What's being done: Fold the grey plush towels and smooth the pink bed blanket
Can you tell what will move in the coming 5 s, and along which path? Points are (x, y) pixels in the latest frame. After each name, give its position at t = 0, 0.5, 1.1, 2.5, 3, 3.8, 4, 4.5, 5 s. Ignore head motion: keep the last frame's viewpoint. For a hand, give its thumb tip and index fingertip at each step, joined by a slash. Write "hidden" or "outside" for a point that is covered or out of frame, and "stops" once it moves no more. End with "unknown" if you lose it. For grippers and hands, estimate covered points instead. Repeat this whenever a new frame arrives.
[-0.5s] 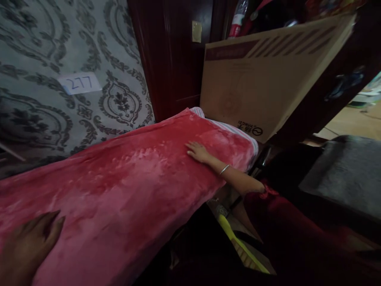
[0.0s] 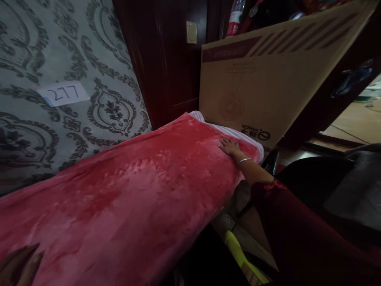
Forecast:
right hand: (219, 144)/(219, 140) (164, 172)/(158, 165) (212, 136)/(213, 133) (199, 125)/(198, 125) (181, 132)/(179, 130) (194, 143)/(191, 139) (209, 137)/(207, 133) (201, 145)/(199, 140) (239, 144)/(236, 140)

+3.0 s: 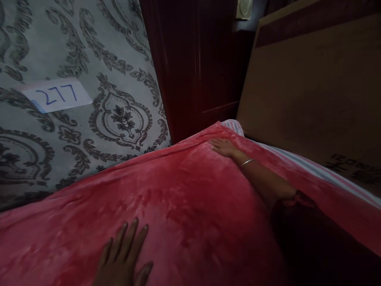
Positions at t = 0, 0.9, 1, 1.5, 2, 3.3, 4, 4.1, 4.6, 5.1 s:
left hand: (142, 261)/(146, 230) (146, 253)/(145, 225) (145, 253)/(145, 224) (145, 246)/(146, 219) (147, 245)/(148, 218) outside outside outside outside outside
right hand: (210, 148)/(207, 143) (231, 171)/(225, 161) (256, 162)/(251, 154) (246, 180)/(240, 168) (329, 192)/(315, 178) (216, 284)/(206, 244) (219, 281)/(208, 242) (216, 278)/(205, 240) outside unknown

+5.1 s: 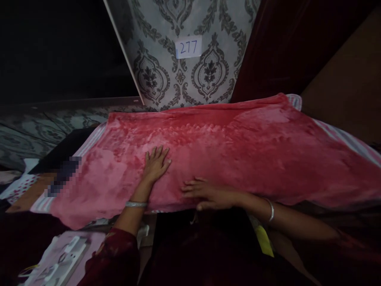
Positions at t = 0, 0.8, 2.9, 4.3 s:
left hand: (169, 160)/(167, 149) (167, 181)/(169, 165) (133, 155)/(125, 147) (140, 151)/(140, 143)
right hand: (194, 209)/(180, 195) (219, 162)/(214, 151) (218, 162)/(214, 152) (194, 176)/(184, 164)

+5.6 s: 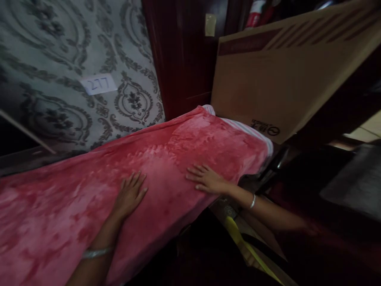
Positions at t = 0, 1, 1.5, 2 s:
pink plush blanket: (140, 176) (146, 166) (144, 166) (147, 165)
right hand: (194, 189)/(186, 177) (234, 132)/(236, 127) (230, 128)/(231, 129) (237, 123)/(238, 125)

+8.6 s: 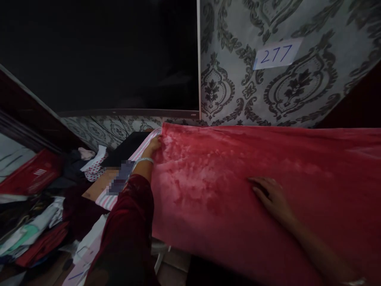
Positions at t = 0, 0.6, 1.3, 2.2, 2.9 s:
pink plush blanket: (277, 186) (286, 187) (280, 191) (282, 188) (276, 185)
right hand: (254, 186)/(246, 180) (251, 186)/(244, 178) (239, 178)/(237, 179) (236, 179)/(236, 182) (237, 181)/(236, 183)

